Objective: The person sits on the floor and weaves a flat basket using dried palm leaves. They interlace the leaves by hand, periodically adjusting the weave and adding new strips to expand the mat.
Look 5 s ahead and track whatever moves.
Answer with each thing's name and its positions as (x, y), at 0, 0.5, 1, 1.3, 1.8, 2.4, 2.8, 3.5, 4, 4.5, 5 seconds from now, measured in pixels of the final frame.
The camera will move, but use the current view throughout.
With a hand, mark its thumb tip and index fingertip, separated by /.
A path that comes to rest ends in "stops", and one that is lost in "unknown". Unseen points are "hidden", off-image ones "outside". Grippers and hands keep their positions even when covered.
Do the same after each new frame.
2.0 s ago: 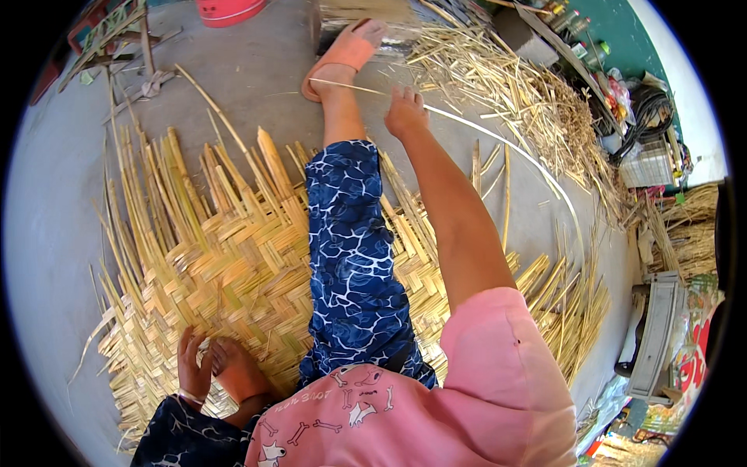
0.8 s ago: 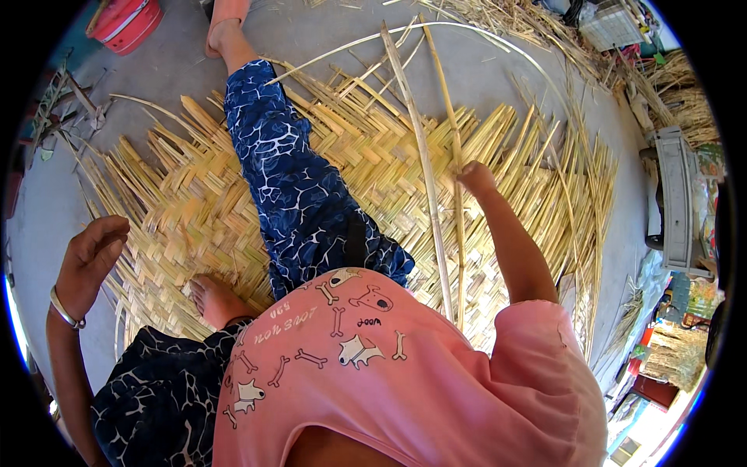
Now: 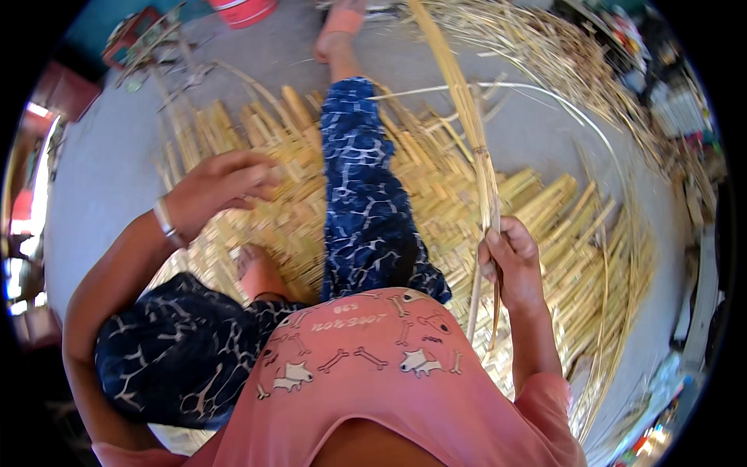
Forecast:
long golden palm strip: (476, 140) (245, 116) (238, 153) (274, 171) (296, 158) (300, 107) (221, 156) (175, 186) hidden hidden hidden
pale tapered palm strip: (483, 204) (419, 159) (480, 194) (505, 210) (503, 208) (454, 162) (454, 162) hidden hidden hidden hidden
left hand: (263, 168)/(272, 164) (227, 137)/(255, 115) (246, 148)/(263, 143) (262, 144)/(277, 144) (283, 124)/(298, 128) (235, 44)/(245, 32) (132, 162)/(137, 159) (164, 187)/(172, 179) (188, 187)/(184, 189) (188, 173)/(181, 184) (193, 165)/(192, 174)
right hand: (491, 232)/(484, 229) (386, 232)/(383, 233) (480, 224)/(491, 213) (503, 221)/(506, 222) (508, 214)/(502, 230) (402, 226)/(385, 219) (412, 173)/(414, 178) (182, 187)/(192, 182) (191, 159)/(199, 167) (193, 162)/(202, 168) (198, 158)/(203, 163)

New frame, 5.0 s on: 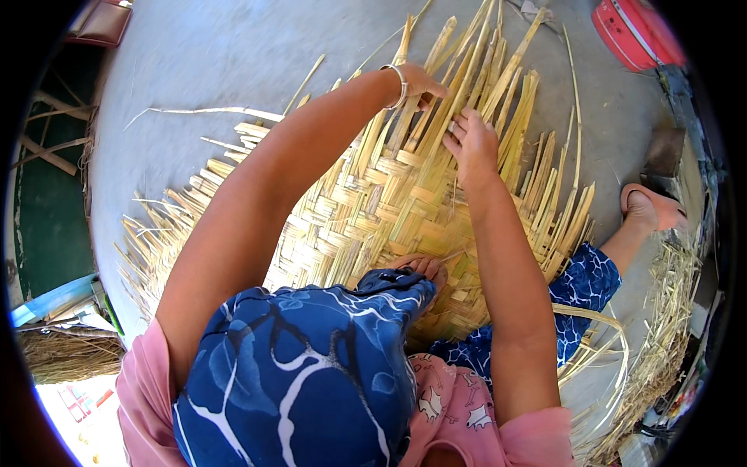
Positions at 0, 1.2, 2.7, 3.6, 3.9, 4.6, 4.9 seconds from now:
long golden palm strip: hidden (494, 181) (470, 172) (467, 169) (471, 169) (475, 169) (492, 174)
left hand: (450, 98)/(435, 99) (331, 111)/(334, 106) (373, 109)/(360, 105) (357, 119)/(356, 115) (344, 107)/(351, 104) (330, 118)/(329, 114) (329, 115)/(326, 109)
right hand: (471, 110)/(460, 112) (453, 161)/(455, 165) (374, 119)/(382, 121) (373, 126)/(371, 120) (374, 128)/(370, 122) (376, 145)/(368, 128) (419, 195)/(418, 181)

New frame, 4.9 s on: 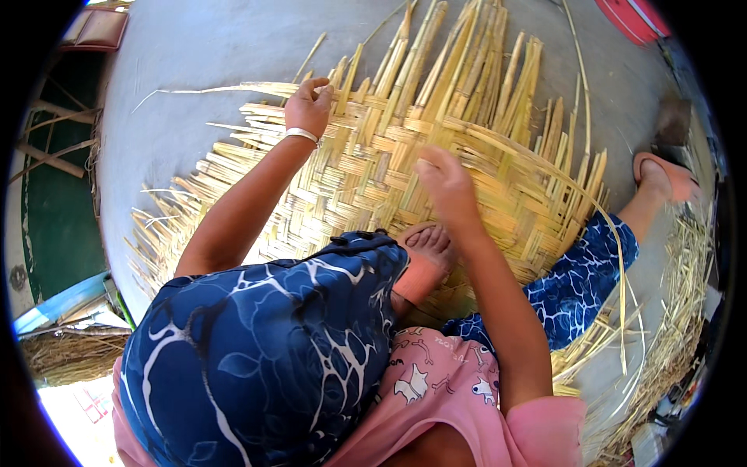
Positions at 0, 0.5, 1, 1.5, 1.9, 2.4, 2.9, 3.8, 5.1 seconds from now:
long golden palm strip: (502, 142) (568, 182) (620, 237) (620, 241) (599, 214) (614, 225) (605, 202) (615, 230) (612, 248)
left hand: (333, 89)/(330, 84) (506, 136)/(508, 130) (575, 193)/(564, 192) (577, 174)/(567, 176) (577, 174)/(566, 169) (579, 189)/(575, 179) (580, 170)/(576, 165) (572, 145)/(559, 132) (473, 94)/(457, 94)
right hand: (428, 161)/(427, 148) (588, 181)/(581, 176) (596, 199)/(591, 192) (598, 195)/(588, 184) (599, 193)/(588, 180) (609, 198)/(599, 181) (611, 198)/(598, 178) (614, 195)/(602, 168) (491, 104)/(499, 105)

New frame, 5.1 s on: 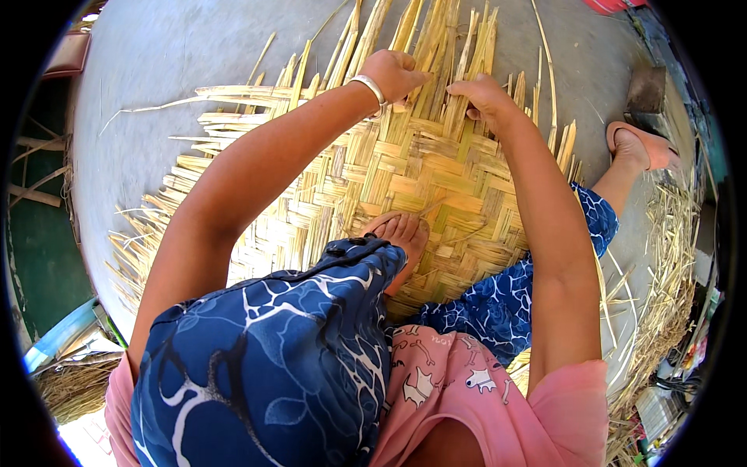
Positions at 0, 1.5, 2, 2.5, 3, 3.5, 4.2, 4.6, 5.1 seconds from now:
left hand: (427, 77)/(412, 79) (438, 99)/(433, 96) (431, 104)/(434, 100) (411, 134)/(414, 103) (414, 138)/(420, 106) (412, 140)/(420, 115) (482, 137)/(475, 132) (482, 122)/(471, 120) (479, 115)/(466, 111)
right hand: (448, 86)/(458, 86) (448, 92)/(448, 85) (459, 94)/(459, 82) (471, 117)/(488, 125) (480, 119)/(500, 130) (475, 133)/(490, 137) (535, 136)/(531, 136) (546, 102)/(521, 106) (511, 109)/(503, 105)

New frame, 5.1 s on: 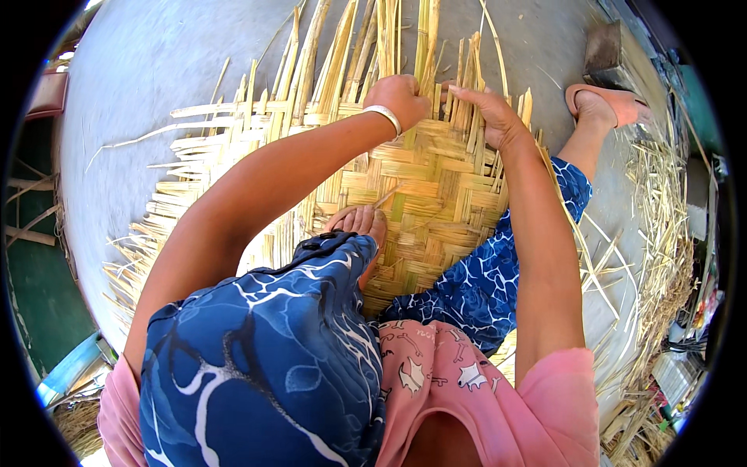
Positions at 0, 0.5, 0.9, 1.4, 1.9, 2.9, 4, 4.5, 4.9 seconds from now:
left hand: (423, 101)/(411, 100) (428, 113)/(421, 110) (416, 114)/(420, 104) (421, 145)/(421, 114) (422, 144)/(418, 112) (397, 171)/(402, 143) (270, 123)/(260, 97) (245, 101)/(232, 109) (239, 109)/(228, 101)
right hand: (452, 88)/(447, 86) (451, 99)/(448, 88) (456, 110)/(467, 106) (460, 116)/(471, 110) (460, 116)/(470, 107) (415, 138)/(422, 111) (386, 143)/(395, 114) (349, 139)/(353, 107) (348, 147)/(352, 116)

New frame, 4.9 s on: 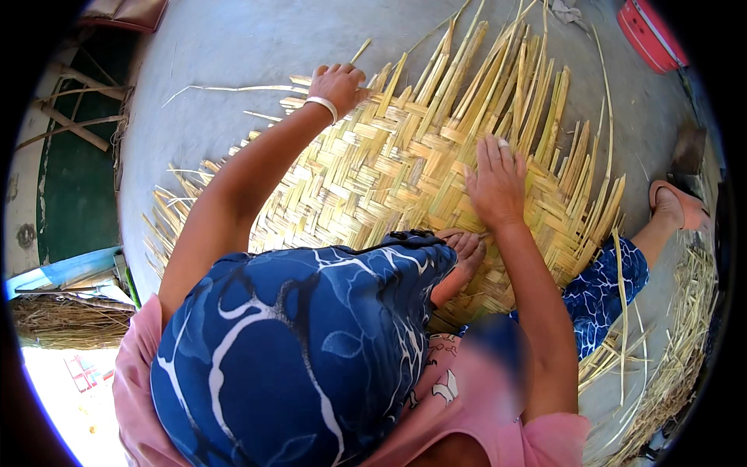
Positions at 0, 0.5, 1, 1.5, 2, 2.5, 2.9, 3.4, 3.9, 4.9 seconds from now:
long golden palm strip: (620, 266) (620, 266) (614, 281) (532, 122) (333, 94) (380, 95) (288, 63) (306, 108) (333, 117) (380, 159)
left hand: (371, 93)/(361, 81) (383, 126)/(391, 101) (439, 156)/(440, 140) (506, 146)/(503, 137) (329, 29)/(327, 37) (375, 29)/(374, 40) (275, 23)/(274, 28) (298, 76)/(298, 65) (394, 152)/(393, 123) (380, 93)/(383, 85)
right hand: (470, 171)/(482, 144) (609, 260)/(593, 238) (626, 288)/(630, 278) (489, 259)/(492, 247) (490, 293)/(492, 289) (520, 295)/(522, 280) (595, 305)/(599, 288) (614, 325)/(620, 308) (608, 329)/(616, 310) (529, 278)/(540, 267)

